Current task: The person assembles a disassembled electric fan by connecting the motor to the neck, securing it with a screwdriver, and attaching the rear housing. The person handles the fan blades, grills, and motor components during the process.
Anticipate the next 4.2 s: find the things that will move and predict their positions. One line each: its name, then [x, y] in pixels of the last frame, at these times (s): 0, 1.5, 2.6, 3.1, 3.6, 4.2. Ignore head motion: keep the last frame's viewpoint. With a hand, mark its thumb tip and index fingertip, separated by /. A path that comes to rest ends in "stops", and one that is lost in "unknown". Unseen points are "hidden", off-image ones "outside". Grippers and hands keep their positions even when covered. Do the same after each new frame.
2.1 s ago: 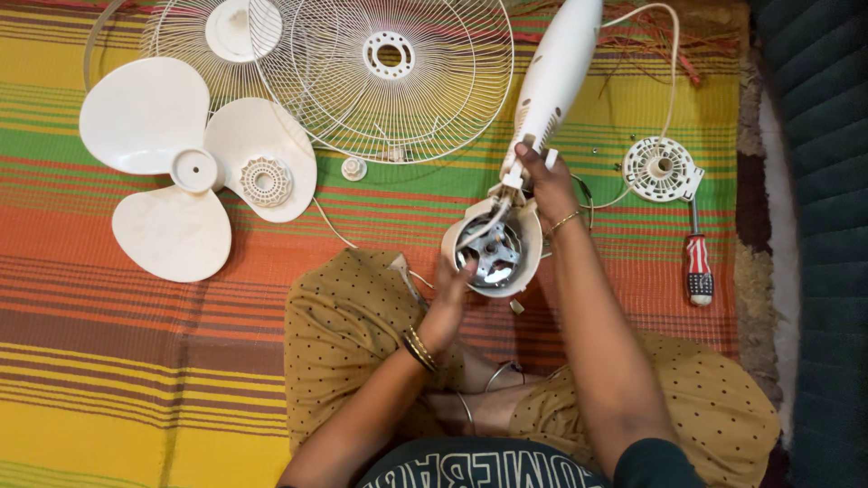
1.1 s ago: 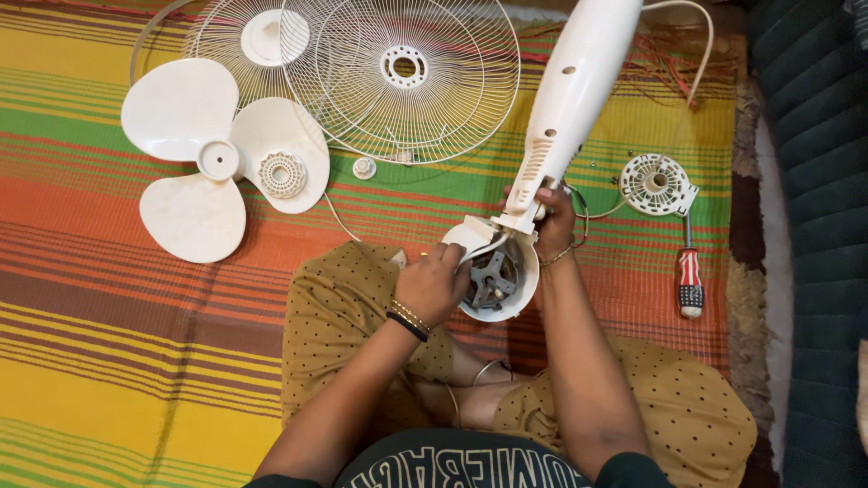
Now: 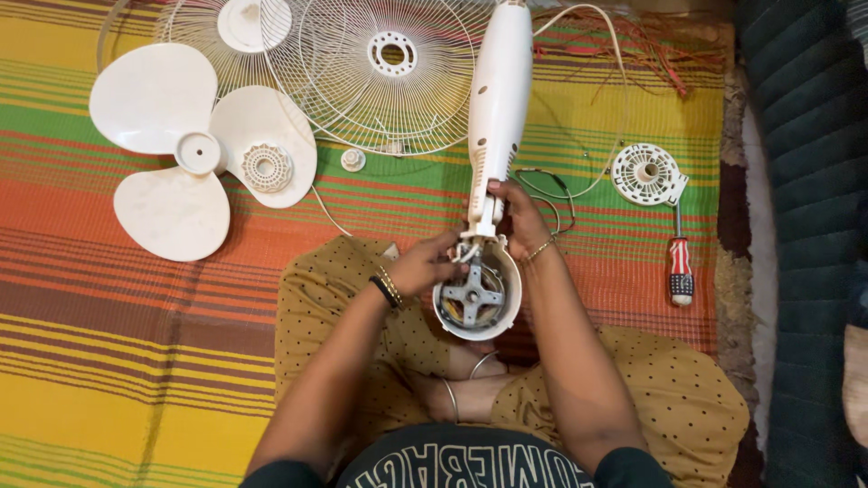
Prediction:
white fan body with motor housing: [490, 165] [491, 172] [500, 195] [523, 180] [509, 173] [479, 162]
left hand: [467, 272]/[470, 223] [472, 269]/[468, 222] [472, 253]/[475, 226] [483, 234]/[493, 213] [486, 285]/[488, 212] [462, 276]/[468, 223]
right hand: [494, 183]/[477, 189] [502, 308]/[515, 275] [491, 241]/[482, 264] [575, 250]/[556, 275] [564, 295]/[547, 307] [523, 307]/[520, 312]

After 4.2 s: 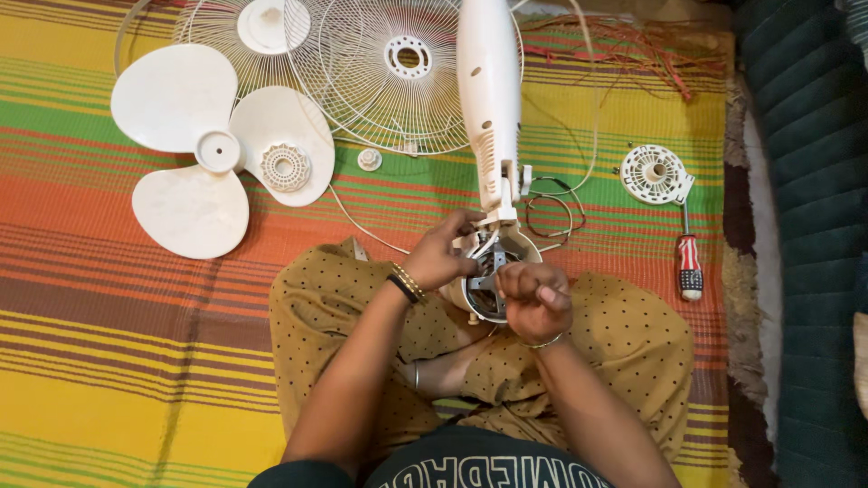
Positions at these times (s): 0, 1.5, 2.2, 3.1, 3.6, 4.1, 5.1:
round white vented motor cover: [654, 174] [654, 174] [654, 174] [670, 167] [539, 266] [506, 266] [493, 263]
left hand: [476, 269]/[480, 217] [483, 244]/[496, 210] [487, 240]/[498, 215] [487, 249]/[498, 225] [488, 242]/[497, 217] [492, 230]/[501, 208] [480, 216]/[496, 217]
right hand: [547, 293]/[539, 300] [546, 231]/[548, 233] [676, 190]/[694, 191] [673, 157]/[716, 161] [553, 268]/[528, 198] [515, 273]/[506, 208] [479, 263]/[510, 216]

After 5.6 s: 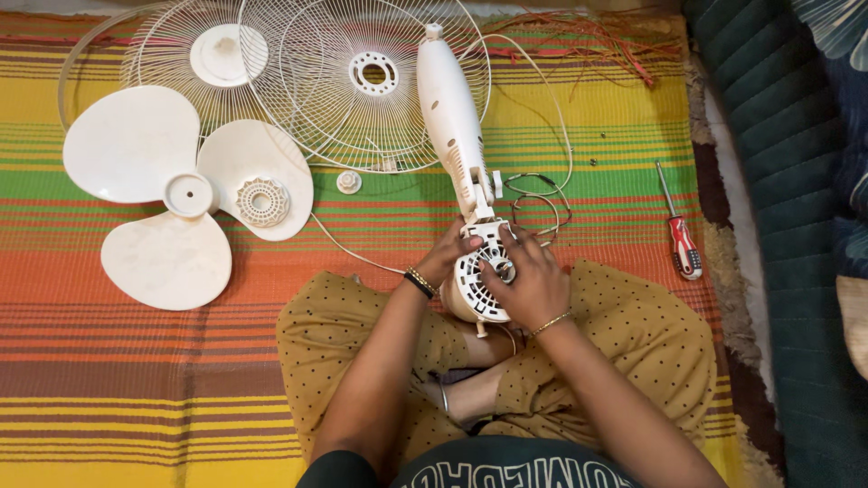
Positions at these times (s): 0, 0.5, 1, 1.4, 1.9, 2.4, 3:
white fan body with motor housing: [465, 168] [459, 163] [452, 166] [448, 166] [431, 162] stops
left hand: [477, 238]/[482, 216] [474, 244]/[477, 216] [470, 256]/[465, 212] [463, 251]/[464, 214] [467, 243]/[465, 208] [469, 243]/[461, 208] [477, 260]/[465, 215]
right hand: [483, 267]/[503, 227] [536, 249]/[514, 222] [523, 244]/[497, 226] [509, 243]/[494, 228] [516, 235]/[508, 225] [495, 273]/[493, 262] [505, 264]/[502, 259]

